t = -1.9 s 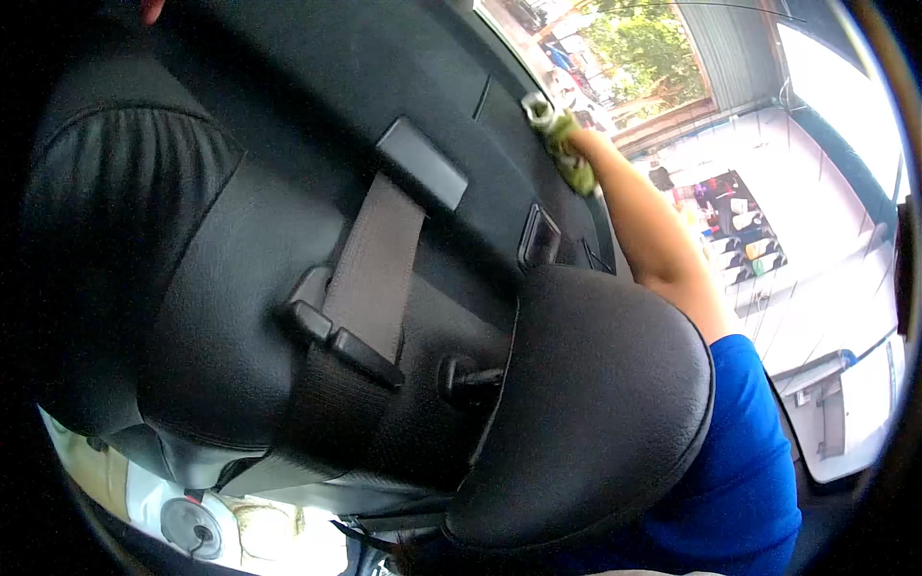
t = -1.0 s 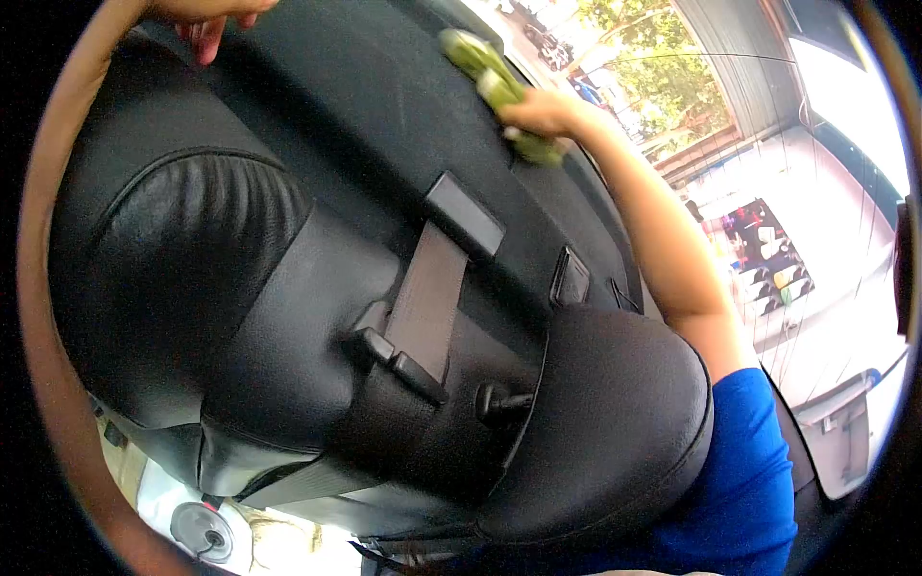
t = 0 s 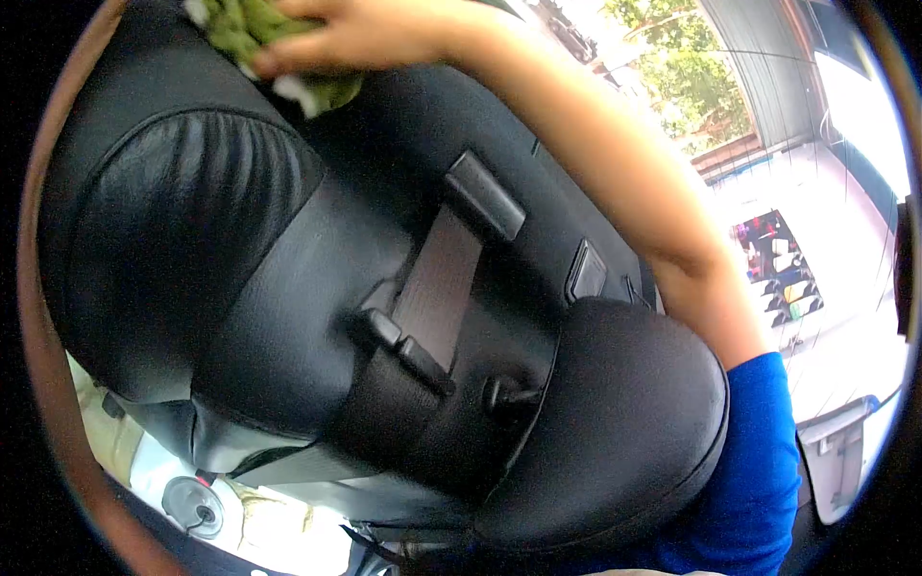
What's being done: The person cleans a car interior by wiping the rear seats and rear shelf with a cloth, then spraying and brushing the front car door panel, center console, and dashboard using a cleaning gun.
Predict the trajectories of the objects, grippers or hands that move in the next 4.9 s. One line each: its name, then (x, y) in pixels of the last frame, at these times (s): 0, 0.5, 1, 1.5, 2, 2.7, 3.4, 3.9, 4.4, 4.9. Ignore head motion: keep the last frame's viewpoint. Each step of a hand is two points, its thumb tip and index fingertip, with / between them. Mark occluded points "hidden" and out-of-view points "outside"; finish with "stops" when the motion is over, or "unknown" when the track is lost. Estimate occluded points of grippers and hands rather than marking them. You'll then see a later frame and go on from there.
green cloth with white trim: hidden hidden hidden (451, 166) (629, 381) (603, 284) hidden hidden (510, 541) (391, 557)

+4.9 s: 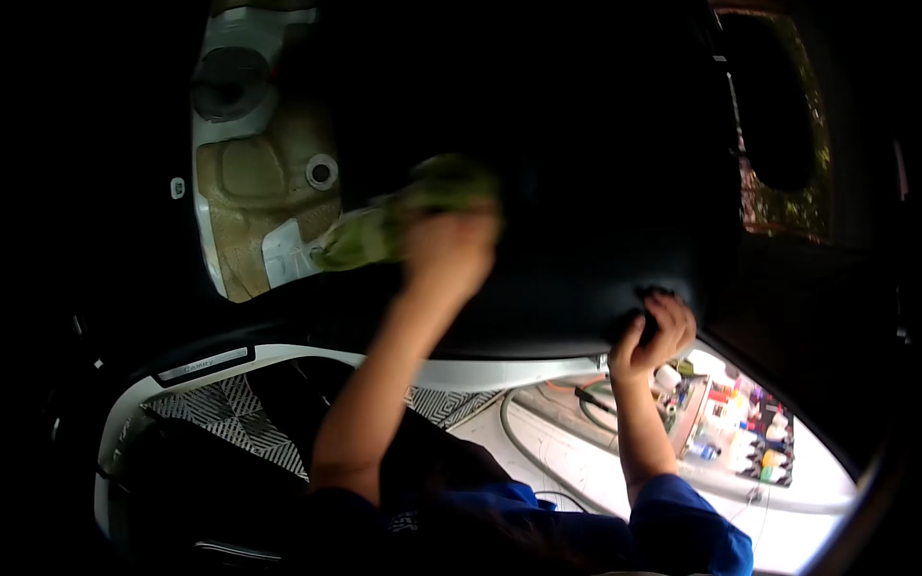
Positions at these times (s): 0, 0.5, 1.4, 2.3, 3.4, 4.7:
green cloth with white trim: (411, 209) (357, 146) outside (358, 29) (500, 488) (769, 351)
left hand: (476, 234)/(482, 209) (420, 161)/(412, 144) outside (373, 42)/(369, 17) (520, 501)/(518, 483) (773, 341)/(769, 340)
right hand: (644, 317)/(650, 301) (634, 335)/(627, 327) (622, 350)/(634, 338) (629, 355)/(634, 344) (607, 460)/(589, 443) (649, 391)/(648, 389)

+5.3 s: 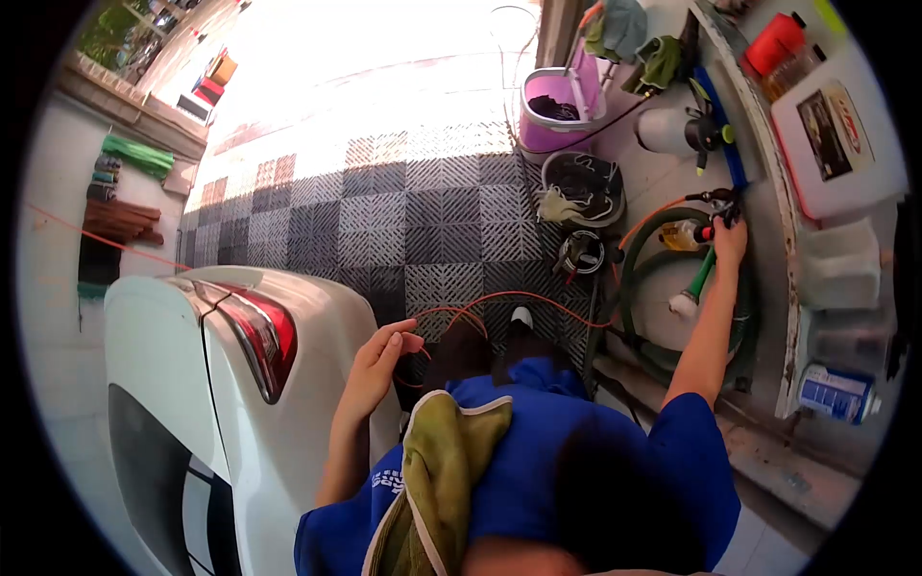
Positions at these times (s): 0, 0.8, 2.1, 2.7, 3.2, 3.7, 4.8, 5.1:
cleaning gun with green brush nozzle and bottle: (706, 235) (420, 99) (189, 94) (157, 147) (133, 198) (117, 283) (118, 446) (139, 481)
orange air hose: (521, 295) (141, 220) (147, 237) (128, 244) (96, 243) (61, 264) hidden hidden
left hand: (397, 342)/(414, 331) (272, 227)/(275, 229) (192, 196)/(195, 203) (96, 228)/(92, 235) (86, 228)/(82, 237) (66, 276)/(63, 280) (114, 434)/(117, 440) (137, 476)/(140, 481)
right hand: (716, 215)/(729, 213) (408, 77)/(414, 66) (180, 89)/(178, 89) (152, 145)/(150, 149) (129, 195)/(127, 200) (111, 279)/(111, 284) (109, 442)/(109, 443) (131, 483)/(131, 483)

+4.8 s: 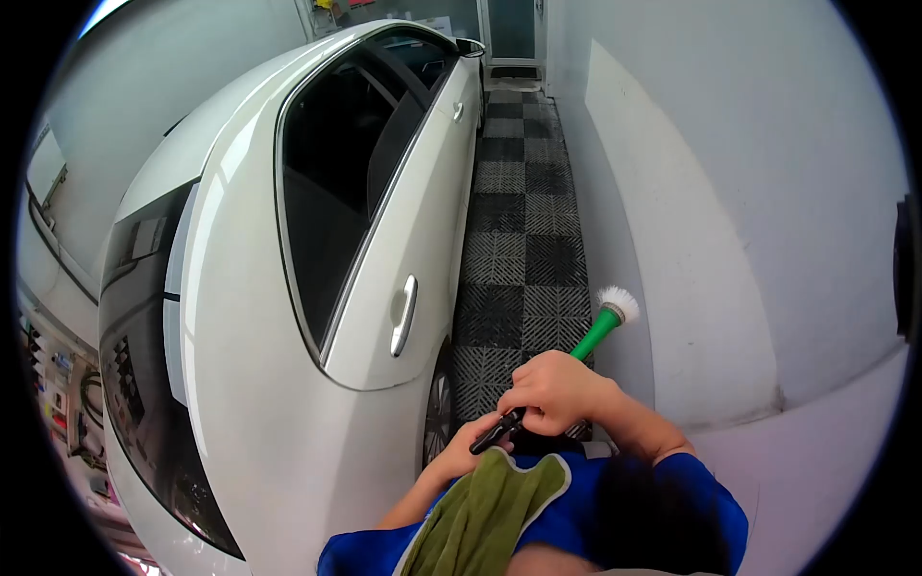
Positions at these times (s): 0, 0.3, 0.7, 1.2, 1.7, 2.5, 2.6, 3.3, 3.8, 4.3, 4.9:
cleaning gun with green brush nozzle and bottle: (547, 382) (539, 231) (507, 148) (498, 136) (500, 145) (495, 117) (496, 109) (473, 62) (463, 54) (455, 53) (451, 41)
orange air hose: hidden hidden hidden (458, 172) (480, 163) hidden hidden (495, 88) (476, 84) (470, 83) (456, 62)
white front car door with black inner panel: (452, 112) (452, 112) (452, 112) (452, 112) (450, 124) (550, 109) (551, 112) (530, 107) (522, 101) stops
left hand: (509, 448)/(516, 417) (520, 266)/(516, 253) (500, 165)/(493, 158) (496, 150)/(490, 145) (508, 150)/(500, 149) (498, 125)/(493, 126) (497, 115)/(493, 119) (468, 59)/(471, 64) (459, 53)/(461, 57) (451, 51)/(454, 55) (442, 44)/(444, 46)
right hand: (529, 411)/(515, 410) (535, 222)/(526, 222) (546, 99)/(538, 96) (470, 119)/(464, 114) (464, 128)/(459, 128) (593, 98)/(595, 102) (603, 105)/(603, 107) (595, 107)/(592, 108) (590, 102)/(589, 105) stops

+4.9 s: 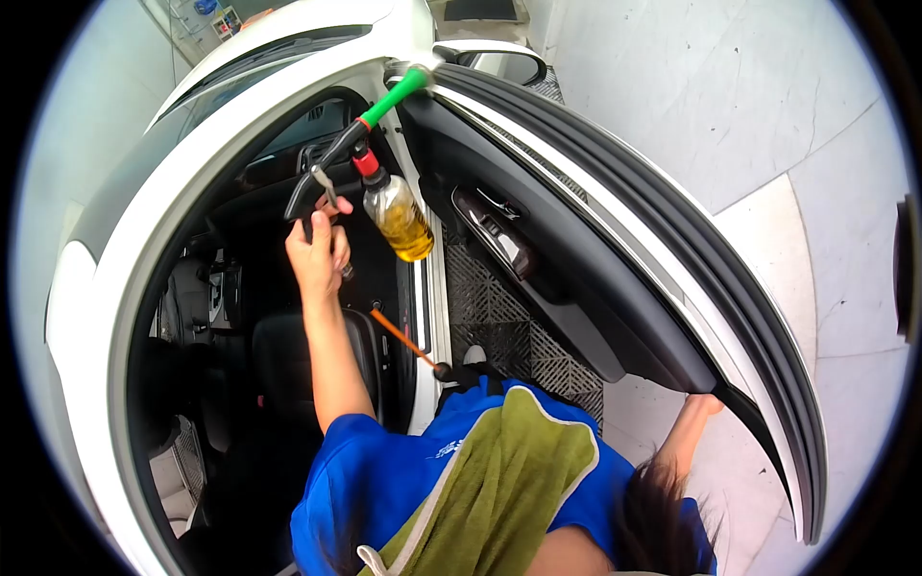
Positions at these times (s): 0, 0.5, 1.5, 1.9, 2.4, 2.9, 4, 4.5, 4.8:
cleaning gun with green brush nozzle and bottle: (357, 156) (366, 222) (682, 555) (686, 501) (673, 439) (525, 275) (644, 441) (512, 308) (550, 340)
orange air hose: (403, 338) (426, 431) hidden hidden hidden (478, 446) hidden (480, 433) (466, 394)
white front car door with black inner panel: (569, 245) (580, 251) (594, 268) (581, 265) stops
left hand: (316, 211)/(331, 190) (303, 315)/(316, 266) outside/(650, 568) (637, 536)/(643, 512) (646, 460)/(647, 448) (512, 292)/(505, 298) (614, 461)/(625, 440) (498, 345)/(493, 334) (515, 368)/(512, 355)
right hand: (722, 380)/(719, 371) (724, 366)/(721, 357) (715, 413)/(710, 398) (751, 450)/(757, 437) (742, 438)/(749, 426) (757, 432)/(760, 424) (715, 453)/(721, 444) (692, 419)/(695, 410) (660, 395)/(661, 384)

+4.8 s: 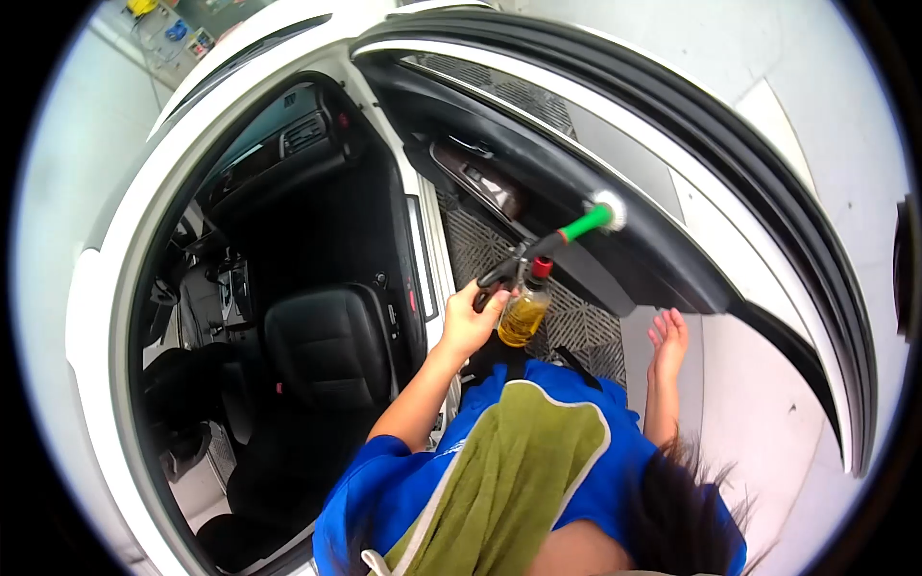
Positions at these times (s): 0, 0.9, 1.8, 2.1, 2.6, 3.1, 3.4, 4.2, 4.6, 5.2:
green cloth with white trim: (511, 475) (511, 475) (495, 470) (424, 465) (313, 372) stops
cleaning gun with green brush nozzle and bottle: (536, 259) (354, 118) (390, 175) (382, 203) (385, 210) (375, 163) (345, 134) (366, 148) (394, 178) (377, 176)
orange air hose: (460, 331) (417, 232) (423, 280) (420, 278) (414, 275) (409, 271) (404, 236) (409, 226) (422, 247) (396, 244)
white front car door with black inner panel: (569, 199) (559, 186) (546, 160) stops
left hand: (502, 292)/(499, 281) (342, 131)/(352, 133) (389, 180)/(393, 187) (392, 215)/(397, 220) (391, 235)/(400, 243) (367, 178)/(376, 179) (331, 167)/(342, 159) (360, 164)/(368, 164) (390, 182)/(397, 187) (368, 207)/(377, 198)
right hand: (673, 322)/(674, 311) (604, 287)/(608, 277) (332, 317)/(302, 306) (279, 286)/(279, 297) (246, 392)/(234, 383) (562, 264)/(559, 255) (538, 277)/(537, 267) (514, 234)/(499, 224) stops

